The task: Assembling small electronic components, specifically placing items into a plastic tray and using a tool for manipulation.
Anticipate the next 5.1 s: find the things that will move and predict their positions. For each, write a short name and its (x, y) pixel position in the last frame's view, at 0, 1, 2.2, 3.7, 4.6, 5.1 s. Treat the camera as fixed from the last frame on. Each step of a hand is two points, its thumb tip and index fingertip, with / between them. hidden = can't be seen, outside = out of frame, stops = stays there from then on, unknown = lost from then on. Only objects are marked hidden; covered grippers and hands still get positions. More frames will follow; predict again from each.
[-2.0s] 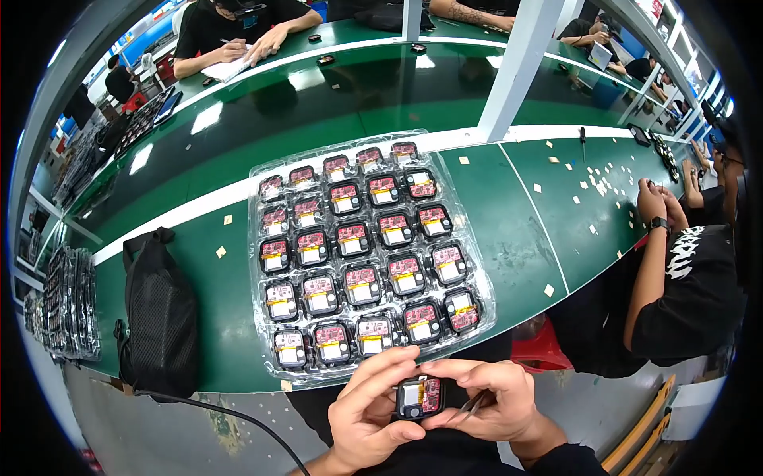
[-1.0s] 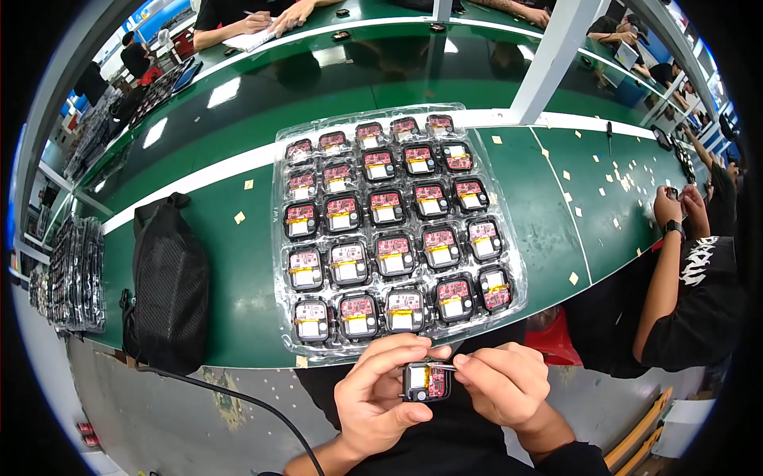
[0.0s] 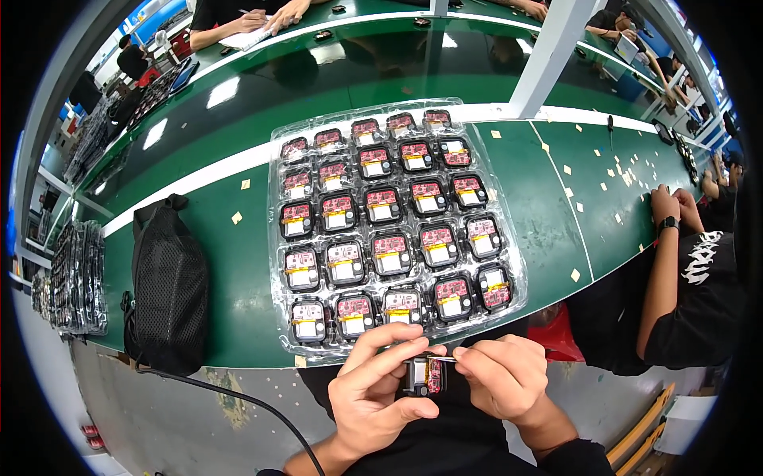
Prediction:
black square module with red circuit board: (383, 350) (294, 262) (335, 172) stops
metal tweezers: (447, 358) (543, 236) (521, 243) (523, 246) (524, 244) (516, 243)
right hand: (453, 362)/(458, 350) (544, 243)/(541, 235) (522, 247)/(522, 240) (525, 249)/(523, 240) (526, 247)/(524, 239) (520, 250)/(520, 240)

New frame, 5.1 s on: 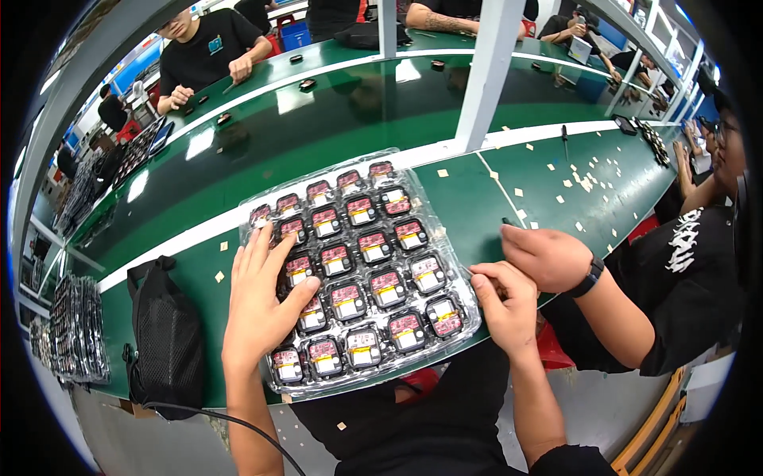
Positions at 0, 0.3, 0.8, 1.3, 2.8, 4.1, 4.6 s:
black square module with red circuit board: hidden hidden (483, 236) (483, 242) (361, 396) (373, 394) (341, 386)
metal tweezers: (470, 273) (481, 268) (497, 251) (486, 236) (397, 377) (393, 376) (436, 336)
left hand: (312, 282)/(288, 236) (318, 296)/(283, 244) (325, 346)/(266, 286) (341, 353)/(277, 291) (365, 425)/(339, 361) (383, 417)/(358, 361) (356, 417)/(323, 357)
right hand: (475, 278)/(473, 269) (483, 278)/(484, 269) (497, 258)/(501, 248) (474, 246)/(488, 227) (408, 388)/(401, 363) (413, 376)/(406, 368) (444, 343)/(446, 331)

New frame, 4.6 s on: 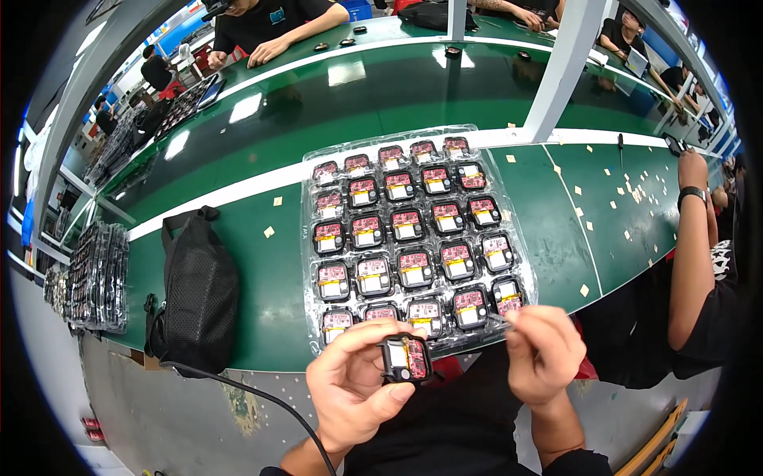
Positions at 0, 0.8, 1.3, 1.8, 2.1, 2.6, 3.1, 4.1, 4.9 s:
black square module with red circuit board: (407, 358) (327, 202) (333, 192) stops
metal tweezers: (501, 318) (542, 247) (544, 251) (528, 253) stops
left hand: (414, 393)/(389, 326) (334, 220)/(327, 208) (329, 214)/(320, 208) (322, 218)/(324, 187) (324, 218)/(326, 193) (312, 216)/(320, 199) (310, 217)/(315, 204) (304, 218)/(319, 202) (267, 257)/(273, 239)
right hand: (506, 326)/(512, 313) (545, 256)/(546, 248) (548, 258)/(550, 248) (533, 262)/(535, 250) (531, 262)/(534, 250) unknown

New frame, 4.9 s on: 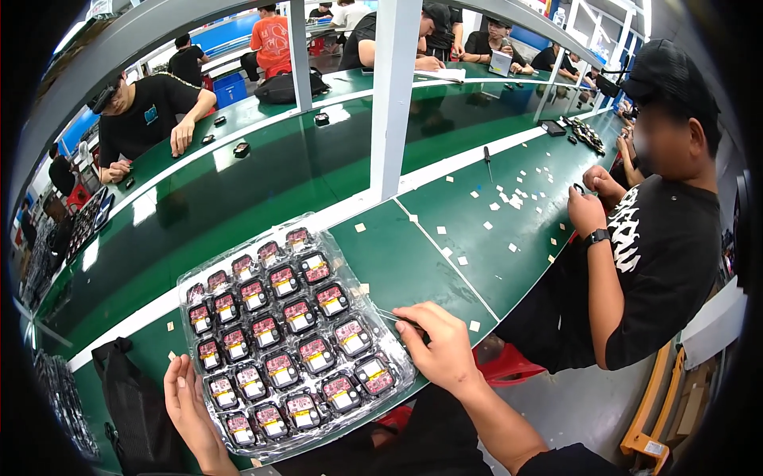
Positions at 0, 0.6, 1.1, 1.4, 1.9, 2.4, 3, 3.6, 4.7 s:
left hand: (177, 377)/(178, 359) (188, 402)/(190, 388) (195, 403)/(198, 394) (200, 404)/(201, 397) (206, 407)/(206, 400) (208, 405)/(207, 400) (209, 404)/(209, 398) (197, 405)/(197, 395) (198, 405)/(196, 391)

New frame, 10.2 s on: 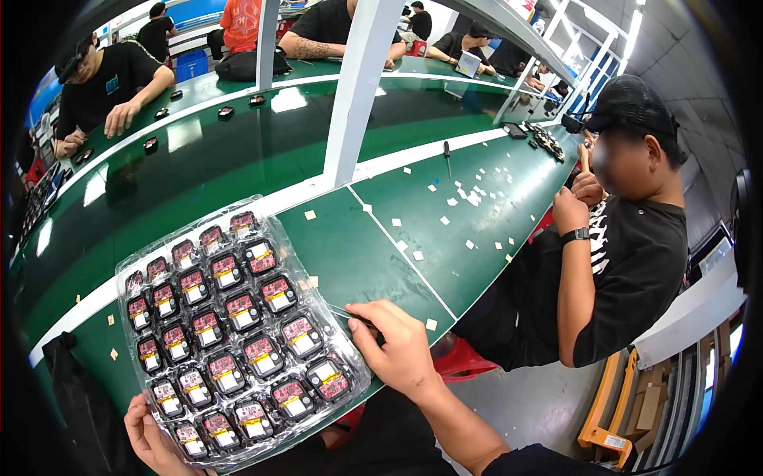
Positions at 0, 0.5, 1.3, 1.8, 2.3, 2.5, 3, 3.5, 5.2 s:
black square module with red circuit board: hidden hidden (357, 283) (357, 283) (359, 281) (355, 278) (334, 421) (307, 473) (304, 468)
metal tweezers: (346, 312) (346, 313) (344, 313) (344, 313) (370, 288) (350, 281) (391, 436) outside (320, 449)
right hand: (355, 322)/(352, 306) (355, 322)/(353, 306) (353, 322)/(351, 310) (353, 321)/(351, 307) (362, 291)/(380, 264) (352, 291)/(368, 267) (343, 444)/(352, 382) outside/(329, 446) (328, 451)/(328, 444)

